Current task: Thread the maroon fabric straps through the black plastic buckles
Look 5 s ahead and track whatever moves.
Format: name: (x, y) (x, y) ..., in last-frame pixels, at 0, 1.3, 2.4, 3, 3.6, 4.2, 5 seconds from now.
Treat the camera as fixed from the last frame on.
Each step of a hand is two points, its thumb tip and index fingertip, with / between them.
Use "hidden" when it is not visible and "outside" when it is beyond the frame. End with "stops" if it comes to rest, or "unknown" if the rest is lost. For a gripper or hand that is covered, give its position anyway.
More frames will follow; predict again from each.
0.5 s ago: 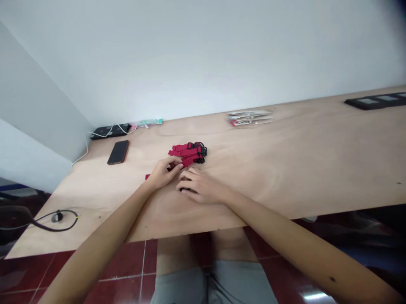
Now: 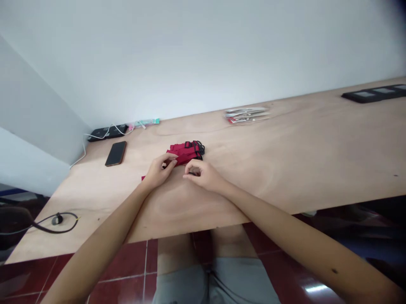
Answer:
maroon fabric strap: (164, 167) (167, 170) (169, 171) (170, 172) (182, 167) (183, 170) (186, 168)
black plastic buckle: (193, 173) (188, 164) (185, 169) (183, 168) (176, 171) (180, 171) (185, 167)
left hand: (177, 161)/(178, 160) (179, 166)/(179, 169) (184, 169)/(183, 172) (185, 170)/(183, 162) (183, 174)/(183, 165) (184, 177)/(186, 166) (187, 173)/(184, 161)
right hand: (184, 176)/(187, 175) (188, 164)/(187, 159) (186, 168)/(187, 163) (183, 171)/(189, 172) (192, 162)/(202, 167) (200, 151)/(202, 157) (187, 165)/(190, 162)

